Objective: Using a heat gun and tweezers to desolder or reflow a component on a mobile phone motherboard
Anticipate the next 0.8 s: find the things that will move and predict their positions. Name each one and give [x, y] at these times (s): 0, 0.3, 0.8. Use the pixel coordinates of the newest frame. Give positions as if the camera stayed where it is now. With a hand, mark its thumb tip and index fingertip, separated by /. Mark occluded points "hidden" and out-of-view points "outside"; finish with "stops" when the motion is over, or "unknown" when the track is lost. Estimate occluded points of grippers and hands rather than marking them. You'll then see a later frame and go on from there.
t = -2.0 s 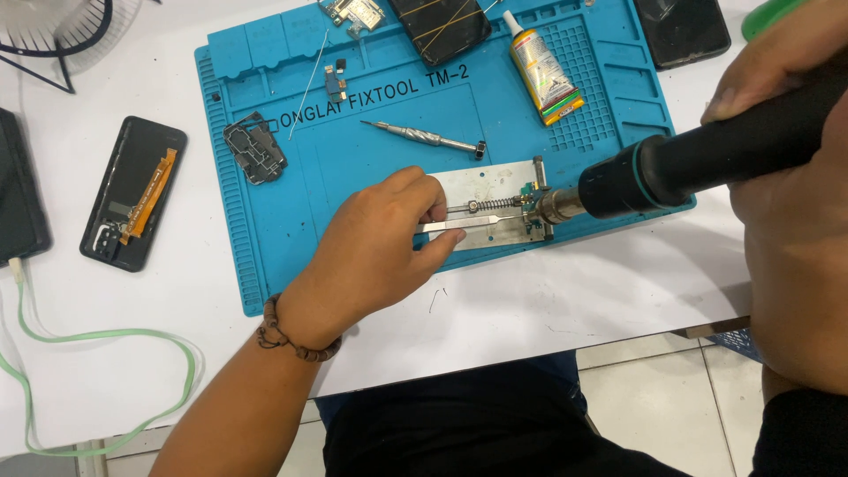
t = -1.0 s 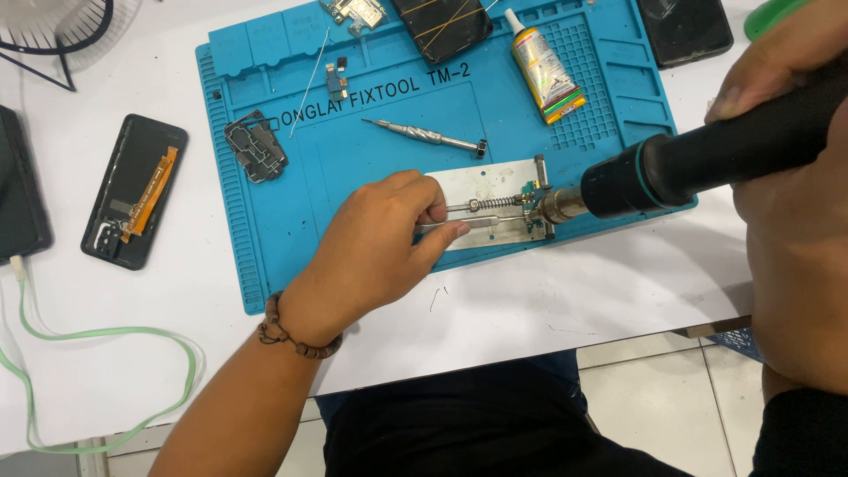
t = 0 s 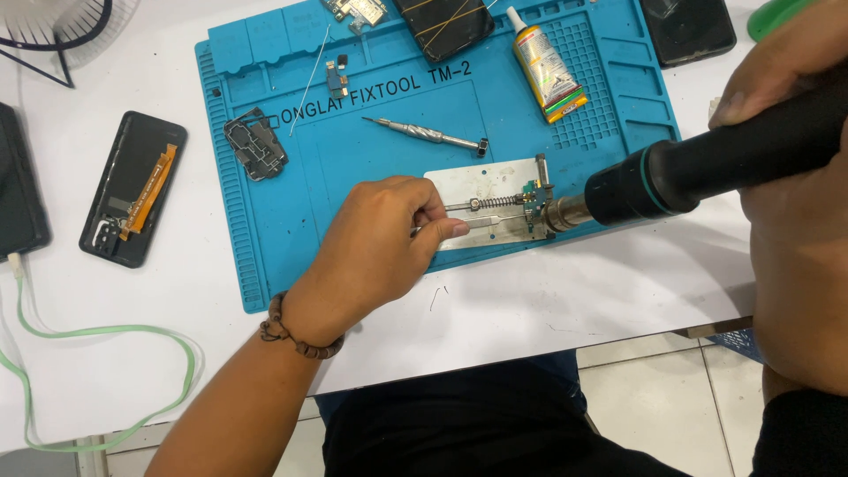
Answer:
right hand: [776, 84]/[750, 100] [807, 79]/[754, 91] [820, 86]/[752, 96]

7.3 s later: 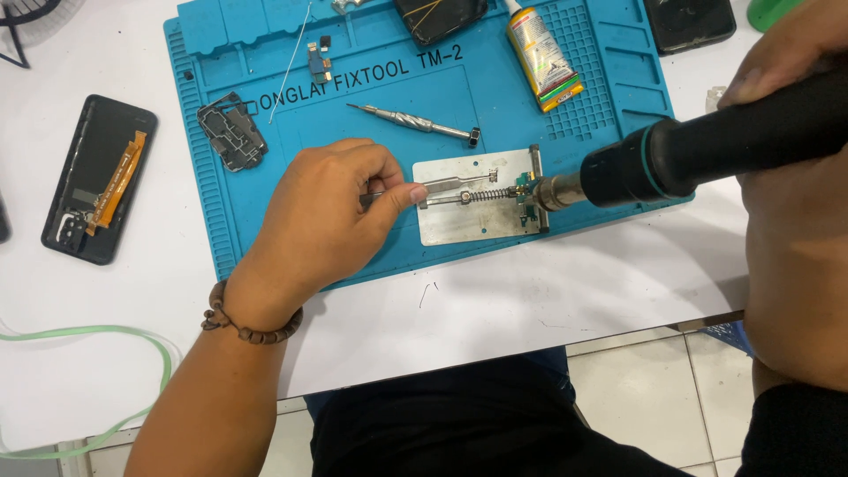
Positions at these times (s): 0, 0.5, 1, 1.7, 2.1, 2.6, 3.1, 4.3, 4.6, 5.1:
black hot air gun: hidden [698, 152] [699, 150] [702, 151] [723, 154] [717, 155] [712, 154] stops
metal tweezers: [437, 186] [439, 188] [443, 213] [445, 205] [440, 208] [454, 221] [461, 222] stops
tiny silver connector component: [493, 175] [495, 177] [502, 208] [502, 199] [504, 195] [515, 209] [525, 214] stops
left hand: [420, 190]/[394, 206] [422, 192]/[395, 210] [431, 217]/[396, 231] [409, 205]/[393, 227] [397, 215]/[391, 237] [414, 228]/[407, 241] [420, 228]/[413, 246] [421, 227]/[417, 239] [424, 226]/[419, 240] [428, 231]/[420, 245]

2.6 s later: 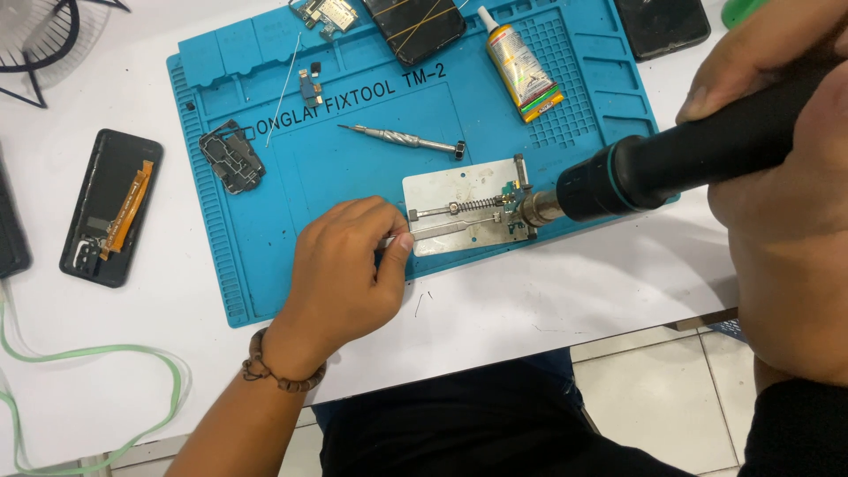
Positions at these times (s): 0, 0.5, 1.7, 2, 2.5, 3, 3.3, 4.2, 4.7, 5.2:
left hand: [402, 239]/[396, 252] [407, 239]/[402, 257] [409, 238]/[406, 249] [412, 237]/[408, 250] [416, 241]/[409, 255] [418, 240]/[410, 255] [418, 240]/[413, 255] [419, 242]/[411, 254] [422, 242]/[410, 255] [425, 244]/[409, 238]
right hand: [831, 46]/[716, 106] [816, 48]/[714, 104] [810, 42]/[711, 104] [799, 30]/[712, 97] [727, 83]/[716, 96] [731, 107]/[727, 92] [759, 61]/[729, 81] [726, 73]/[722, 89] [790, 48]/[718, 88] [723, 117]/[723, 91]

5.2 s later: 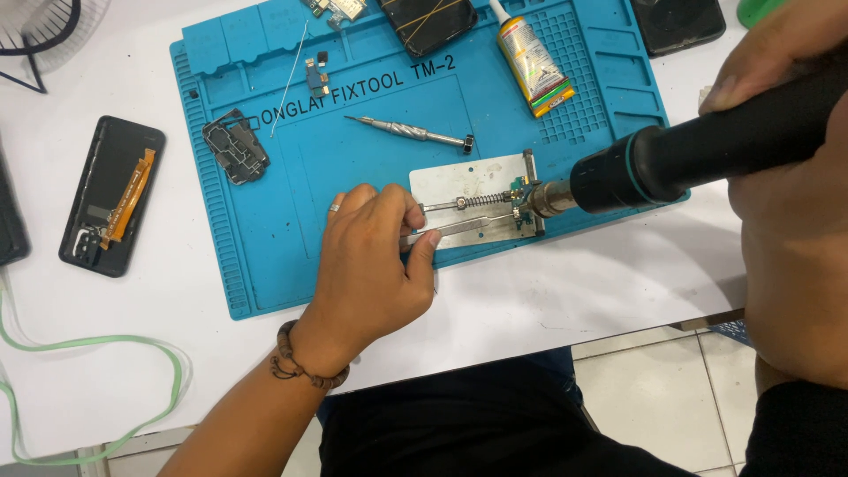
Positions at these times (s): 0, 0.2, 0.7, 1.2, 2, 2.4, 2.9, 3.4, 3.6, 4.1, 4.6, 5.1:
left hand: [431, 240]/[415, 234] [432, 238]/[414, 238] [430, 241]/[413, 239] [427, 238]/[413, 248] stops
right hand: [738, 116]/[740, 90] [815, 68]/[750, 84] [735, 116]/[741, 92] [734, 63]/[742, 89] [786, 57]/[742, 86] [743, 76]/[734, 92] [733, 107]/[736, 90] [750, 125]/[739, 95] [732, 110]/[732, 89] [747, 137]/[737, 93] [804, 34]/[738, 92] [826, 28]/[733, 92]

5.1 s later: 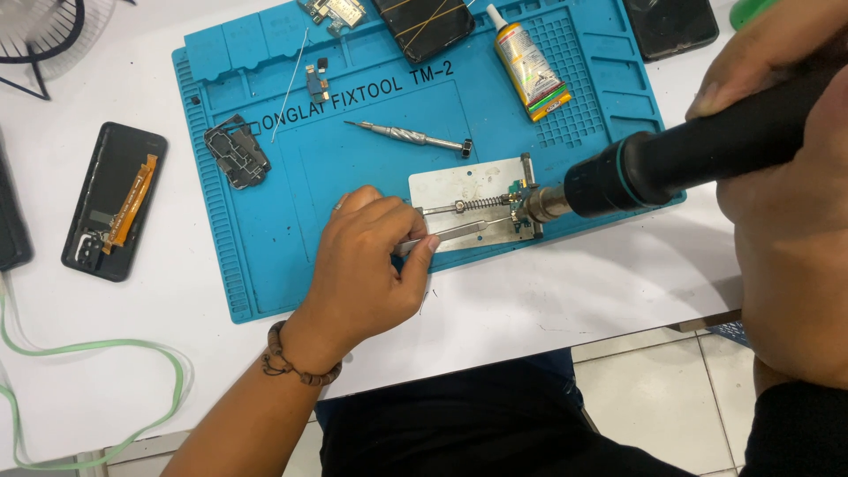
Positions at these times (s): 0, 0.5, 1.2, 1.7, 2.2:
right hand: [811, 34]/[725, 96] [814, 37]/[727, 98] [832, 44]/[724, 100] [845, 48]/[724, 99] [834, 42]/[721, 110]

